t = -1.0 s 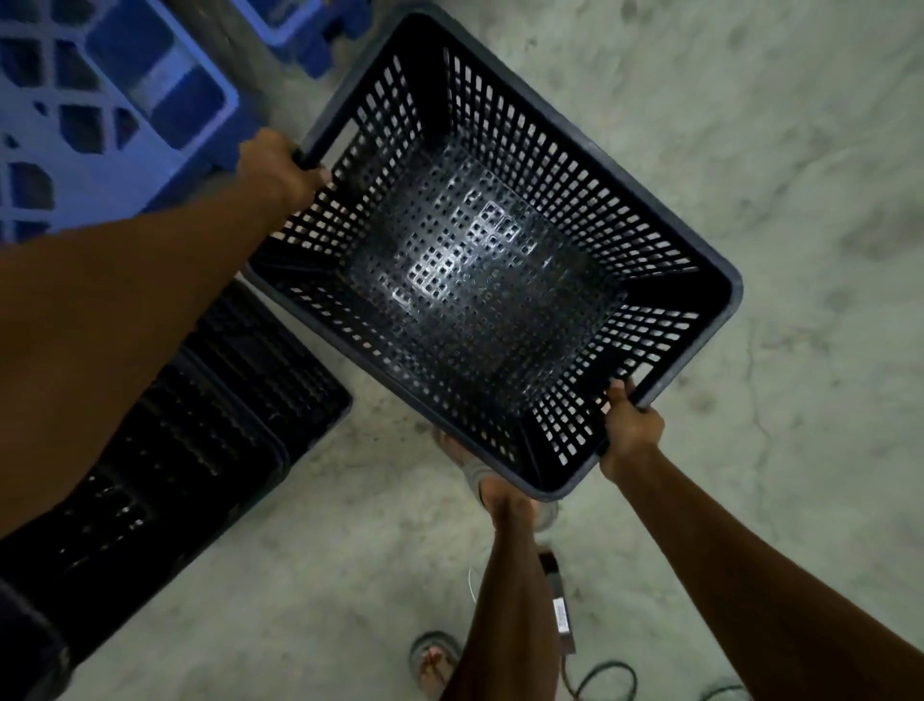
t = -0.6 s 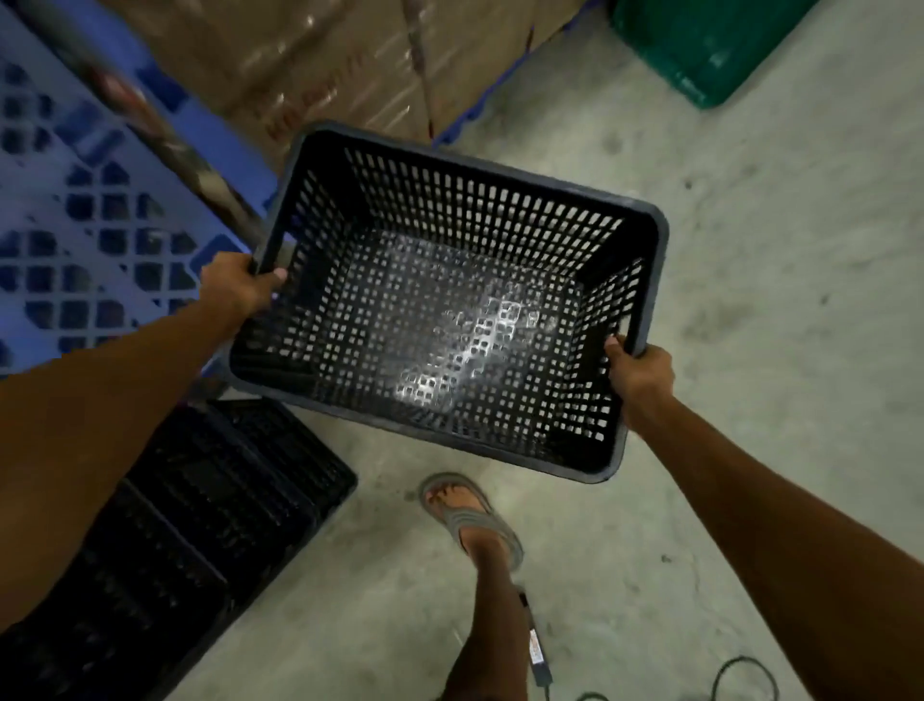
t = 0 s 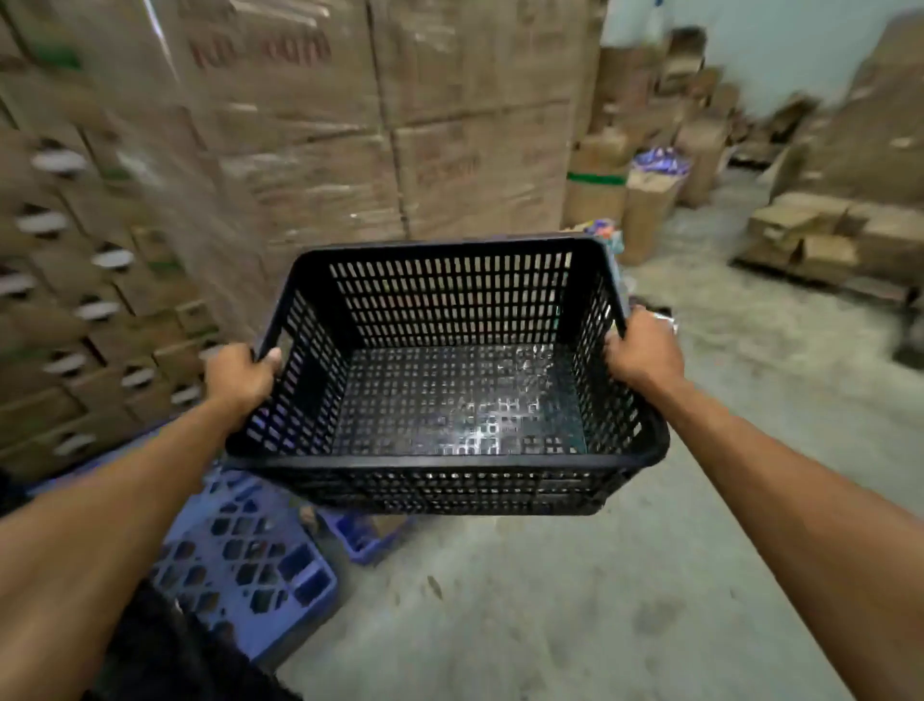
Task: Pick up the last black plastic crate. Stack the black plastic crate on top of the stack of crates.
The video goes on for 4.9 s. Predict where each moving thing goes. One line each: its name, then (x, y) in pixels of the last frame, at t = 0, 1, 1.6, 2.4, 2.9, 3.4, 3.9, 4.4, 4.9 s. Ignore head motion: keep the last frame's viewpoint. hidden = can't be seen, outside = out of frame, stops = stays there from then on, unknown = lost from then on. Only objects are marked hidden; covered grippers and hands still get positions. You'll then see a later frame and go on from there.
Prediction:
black plastic crate: (450, 379) hidden hidden hidden hidden hidden outside outside hidden

